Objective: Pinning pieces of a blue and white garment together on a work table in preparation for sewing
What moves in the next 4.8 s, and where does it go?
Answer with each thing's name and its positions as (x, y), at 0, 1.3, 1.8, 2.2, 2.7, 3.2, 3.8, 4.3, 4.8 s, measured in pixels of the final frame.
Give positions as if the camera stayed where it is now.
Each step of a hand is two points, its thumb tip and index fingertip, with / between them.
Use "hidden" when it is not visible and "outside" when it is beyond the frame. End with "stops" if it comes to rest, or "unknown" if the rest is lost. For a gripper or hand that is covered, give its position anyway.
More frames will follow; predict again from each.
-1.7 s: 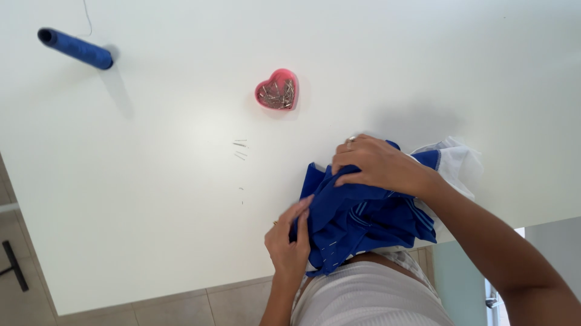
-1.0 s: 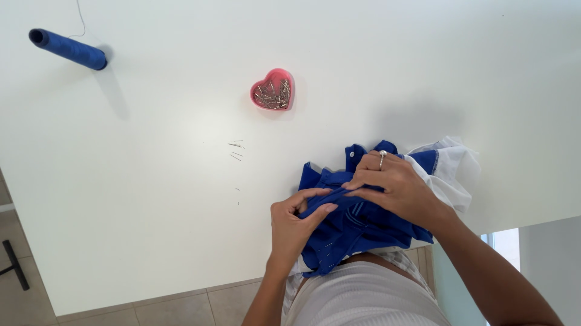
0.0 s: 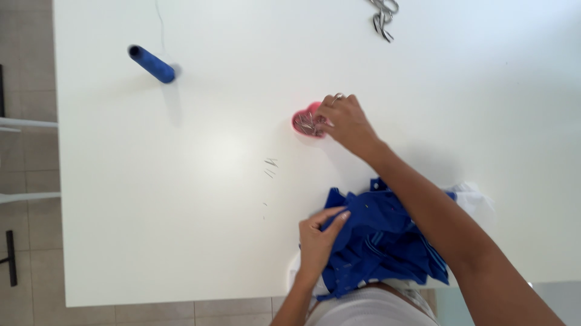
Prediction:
blue and white garment: (386, 237) (384, 237) (393, 238) (410, 236) (412, 232) (414, 232) (413, 233) (411, 236) (399, 236)
left hand: (347, 213)/(347, 208) (350, 213)/(350, 208) (355, 214)/(355, 208) (351, 217)/(351, 213) (353, 224)/(354, 215) (355, 229)/(357, 219) (349, 220)/(349, 217) (351, 232)/(356, 223) (337, 252)/(335, 251)
right hand: (315, 125)/(316, 120) (323, 117)/(317, 106) (393, 129)/(385, 123) (356, 226)/(354, 225) (357, 229)/(357, 233) (356, 227)/(358, 231) (355, 230)/(367, 224) (351, 235)/(355, 226) (372, 252)/(366, 233)

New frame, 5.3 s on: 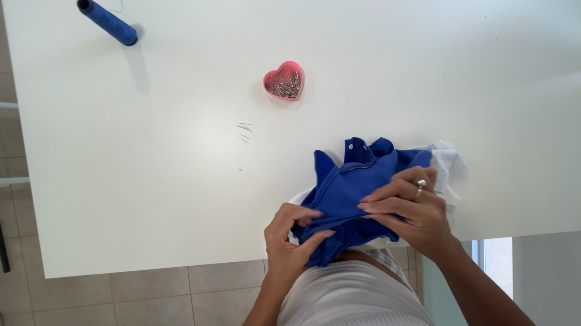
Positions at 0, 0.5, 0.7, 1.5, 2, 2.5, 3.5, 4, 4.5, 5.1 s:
blue and white garment: (370, 197) (378, 201) (378, 200) (375, 197) (376, 196) (374, 196) (372, 198) (359, 195) (350, 194) (344, 192)
left hand: (333, 228)/(321, 215) (311, 226)/(311, 230) (317, 227)/(320, 230) (349, 229)/(337, 220) (343, 218)/(345, 221) (340, 219)/(349, 216) (333, 209)/(338, 191) (300, 170)/(300, 166) (296, 169)/(297, 166) (292, 167)/(295, 161)
right hand: (366, 212)/(366, 206) (382, 208)/(394, 206) (382, 206)/(393, 206) (385, 210)/(397, 206) (385, 209)/(395, 206) (377, 201)/(384, 196) (379, 201)/(382, 200) (315, 153)/(320, 148) (286, 93)/(287, 83) (288, 85)/(281, 74)

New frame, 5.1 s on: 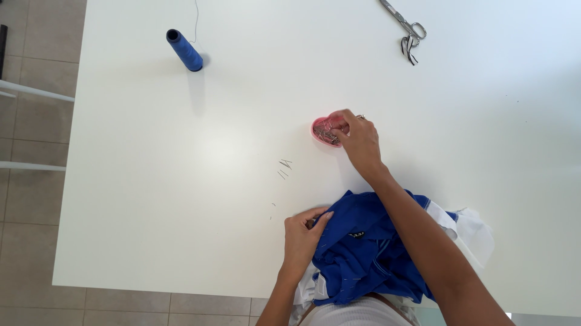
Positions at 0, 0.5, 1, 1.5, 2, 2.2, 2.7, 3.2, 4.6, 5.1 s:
blue and white garment: (381, 246) (383, 247) (392, 243) (403, 245) (401, 245) (401, 246) (401, 247) (394, 253) (388, 250) (390, 251)
metal sewing pin: hidden hidden (338, 220) (340, 226) (333, 226) (334, 230) (333, 231) hidden hidden hidden
left hand: (331, 212)/(333, 206) (332, 213)/(333, 207) (333, 216)/(335, 212) (336, 220)/(341, 212) (334, 218)/(335, 211) (332, 219)/(332, 215) (335, 221)/(329, 211) (327, 223)/(324, 212) (352, 221)/(352, 217) (351, 219)/(353, 216)
right hand: (335, 131)/(330, 121) (337, 123)/(337, 126) (342, 219)/(342, 217) (343, 232)/(344, 234) (336, 228)/(336, 228) (337, 231)/(340, 230) (336, 232)/(342, 231) (361, 216)/(364, 211) (328, 134)/(330, 130) (334, 133)/(330, 126)

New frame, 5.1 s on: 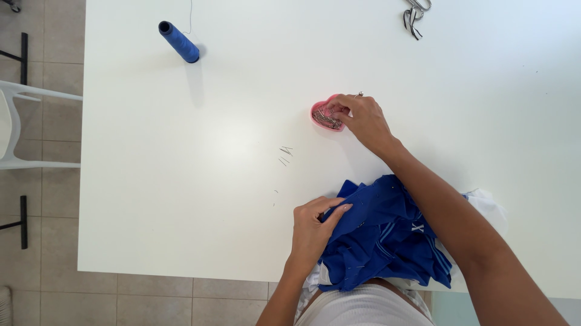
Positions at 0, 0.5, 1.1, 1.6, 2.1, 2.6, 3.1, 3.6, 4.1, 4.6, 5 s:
blue and white garment: (389, 234) (390, 230) (420, 231) (421, 233) (418, 234) (416, 233) (409, 234) (398, 240) (394, 241) (396, 247) (401, 241)
left hand: (349, 203)/(351, 200) (345, 198)/(347, 195) (354, 205)/(357, 198) (352, 207)/(355, 199) (348, 209)/(349, 204) (357, 212)/(355, 205) (348, 211)/(345, 205) (346, 213)/(346, 206) (344, 234)/(339, 227) (325, 251)/(316, 254) (378, 268)/(354, 250)
right hand: (333, 117)/(328, 110) (345, 175)/(346, 178) (357, 214)/(363, 223) (354, 217)/(356, 221) (353, 220)/(359, 224) (355, 214)/(359, 225) (364, 227)/(371, 205) (382, 203)/(384, 200) (378, 216)/(378, 198) (353, 213)/(351, 207) (412, 196)/(402, 188)

